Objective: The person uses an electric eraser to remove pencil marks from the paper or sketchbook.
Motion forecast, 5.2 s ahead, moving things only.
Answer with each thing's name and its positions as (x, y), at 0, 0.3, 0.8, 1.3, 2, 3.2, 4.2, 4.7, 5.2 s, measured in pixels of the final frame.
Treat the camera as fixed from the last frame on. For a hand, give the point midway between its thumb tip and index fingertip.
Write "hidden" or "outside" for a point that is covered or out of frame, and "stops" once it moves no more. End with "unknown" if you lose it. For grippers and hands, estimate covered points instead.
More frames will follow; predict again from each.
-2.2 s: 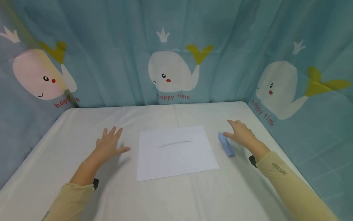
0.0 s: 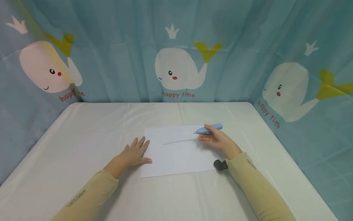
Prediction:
right hand: (201, 128) (198, 133) (198, 135) stops

